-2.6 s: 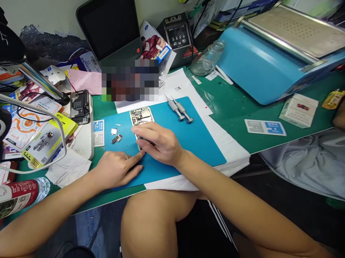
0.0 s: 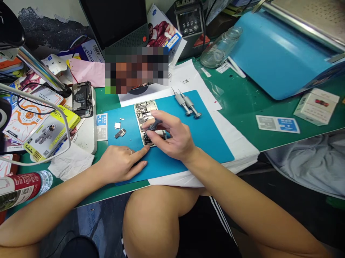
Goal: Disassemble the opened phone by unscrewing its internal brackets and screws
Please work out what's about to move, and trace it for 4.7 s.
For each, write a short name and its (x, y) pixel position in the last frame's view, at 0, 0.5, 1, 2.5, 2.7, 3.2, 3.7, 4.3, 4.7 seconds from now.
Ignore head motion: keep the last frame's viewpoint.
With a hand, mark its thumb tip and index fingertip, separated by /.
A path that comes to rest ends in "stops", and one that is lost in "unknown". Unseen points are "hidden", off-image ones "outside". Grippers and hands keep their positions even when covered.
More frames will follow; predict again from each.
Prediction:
dark gray precision screwdriver: (154, 126) (152, 128) (149, 131) (151, 126) (150, 128) (150, 129) (161, 119) (165, 117) (188, 113)
left hand: (146, 162)/(148, 148) (146, 163)/(148, 148) (146, 162)/(148, 148) (139, 146)/(138, 139) (139, 145)/(138, 139) (138, 144)/(138, 143) (135, 143)/(136, 142) (134, 143)/(136, 139) (146, 167)/(150, 157)
right hand: (148, 133)/(150, 113) (148, 134)/(148, 116) (144, 137)/(147, 120) (147, 135)/(151, 112) (145, 138)/(150, 116) (146, 138)/(151, 116) (153, 129)/(161, 105) (156, 124)/(168, 96) (184, 119)/(171, 118)

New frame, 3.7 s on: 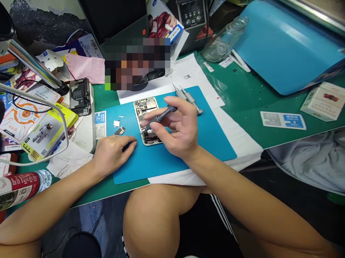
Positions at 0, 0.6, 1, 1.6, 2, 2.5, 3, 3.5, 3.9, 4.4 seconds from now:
dark gray precision screwdriver: (161, 117) (165, 114) (189, 110) (162, 114) (167, 112) (167, 112) (176, 111) (166, 111) (163, 112) (163, 112)
silver precision screwdriver: (180, 94) (180, 94) (180, 94) (180, 94) (180, 94) (180, 94) (178, 97) (170, 100) (167, 103) (166, 105)
silver precision screwdriver: (190, 98) (190, 98) (190, 98) (190, 98) (189, 97) (188, 98) (186, 98) (178, 102) (174, 103) (172, 104)
left hand: (135, 142)/(136, 141) (133, 141)/(136, 137) (145, 166)/(150, 155) (150, 169)/(150, 148) (148, 168)/(150, 146) stops
right hand: (153, 126)/(161, 101) (156, 122)/(168, 92) (184, 116)/(171, 115) (178, 122)/(162, 124) (204, 107)/(192, 103) (195, 114)/(187, 107) (184, 117)/(181, 107) (177, 115)/(173, 115) (173, 119)/(170, 117) (173, 119)/(170, 113)

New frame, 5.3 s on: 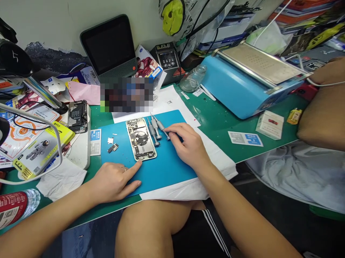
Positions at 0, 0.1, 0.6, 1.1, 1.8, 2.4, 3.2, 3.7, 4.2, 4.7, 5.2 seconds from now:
silver precision screwdriver: (161, 127) (161, 127) (160, 126) (160, 126) (161, 126) (160, 127) (161, 127) (162, 128) (174, 133) (179, 129) (175, 127)
right hand: (171, 132)/(163, 131) (171, 133)/(163, 131) (167, 135)/(161, 134) (167, 135)/(162, 134) (167, 135)/(162, 134) (175, 137)/(164, 137) (166, 139)/(162, 140) (165, 140)/(164, 138) (184, 132)/(177, 131) (194, 120)/(183, 124) (170, 130)/(175, 114)

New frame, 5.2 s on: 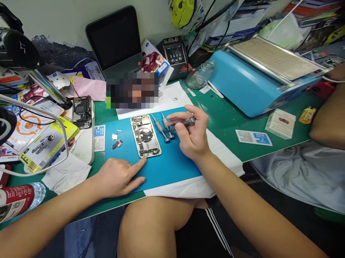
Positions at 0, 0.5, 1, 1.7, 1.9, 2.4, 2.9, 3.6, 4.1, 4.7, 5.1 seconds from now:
silver precision screwdriver: (182, 123) (182, 120) (183, 122) (186, 119) (188, 120) (185, 124) (185, 123) (186, 123) (185, 123) (181, 138) (149, 155)
left hand: (144, 178)/(146, 159) (144, 179)/(146, 160) (144, 179)/(146, 159) (145, 179)/(147, 159) (145, 179)/(147, 160) (143, 173)/(141, 153) (143, 172)/(141, 153) (143, 172)/(142, 153) (144, 172)/(142, 153) (133, 160)/(137, 150) (126, 156)/(131, 159)
right hand: (177, 126)/(183, 109) (173, 126)/(180, 105) (178, 123)/(186, 107) (180, 120)/(189, 106) (183, 119)/(194, 105) (179, 124)/(188, 109) (180, 123)/(189, 108) (181, 123)/(189, 108) (180, 123)/(189, 108) (170, 141)/(176, 127) (144, 158)/(140, 148)

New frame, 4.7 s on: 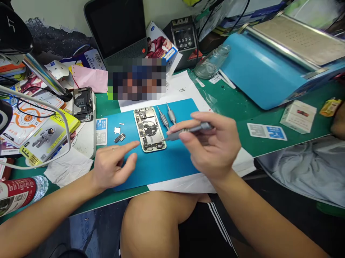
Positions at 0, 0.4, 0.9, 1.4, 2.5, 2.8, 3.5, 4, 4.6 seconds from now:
silver precision screwdriver: (189, 131) (152, 149) (165, 141) (166, 147) stops
left hand: (135, 155)/(139, 145) (128, 151)/(133, 154) (143, 160)/(143, 151) (142, 160)/(143, 158) stops
right hand: (176, 134)/(184, 119) (147, 153)/(144, 142) (161, 143)/(167, 127) (161, 150)/(170, 134) (162, 150)/(175, 131) (162, 150)/(175, 131) (162, 151)/(174, 132) (158, 154)/(171, 134) (160, 152)/(174, 132)

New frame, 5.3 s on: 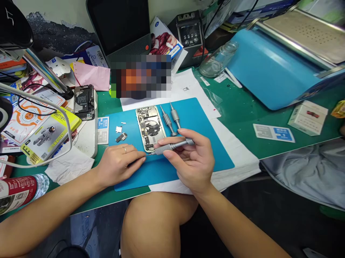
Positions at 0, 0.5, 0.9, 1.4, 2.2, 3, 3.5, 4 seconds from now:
silver precision screwdriver: (171, 146) (174, 145) (187, 134) (165, 140) (158, 143) (157, 143) (161, 145) hidden
left hand: (145, 159)/(147, 157) (147, 159)/(145, 150) (147, 164)/(147, 148) (147, 163)/(147, 147) (146, 163)/(147, 149) (146, 163)/(147, 149) (145, 162)/(146, 149) (143, 162)/(144, 147)
right hand: (162, 152)/(179, 131) (167, 150)/(186, 128) (171, 145)/(205, 120) (156, 147)/(173, 130) (158, 147)/(162, 133) (162, 148)/(159, 135) (161, 149)/(157, 133) (161, 143)/(159, 133)

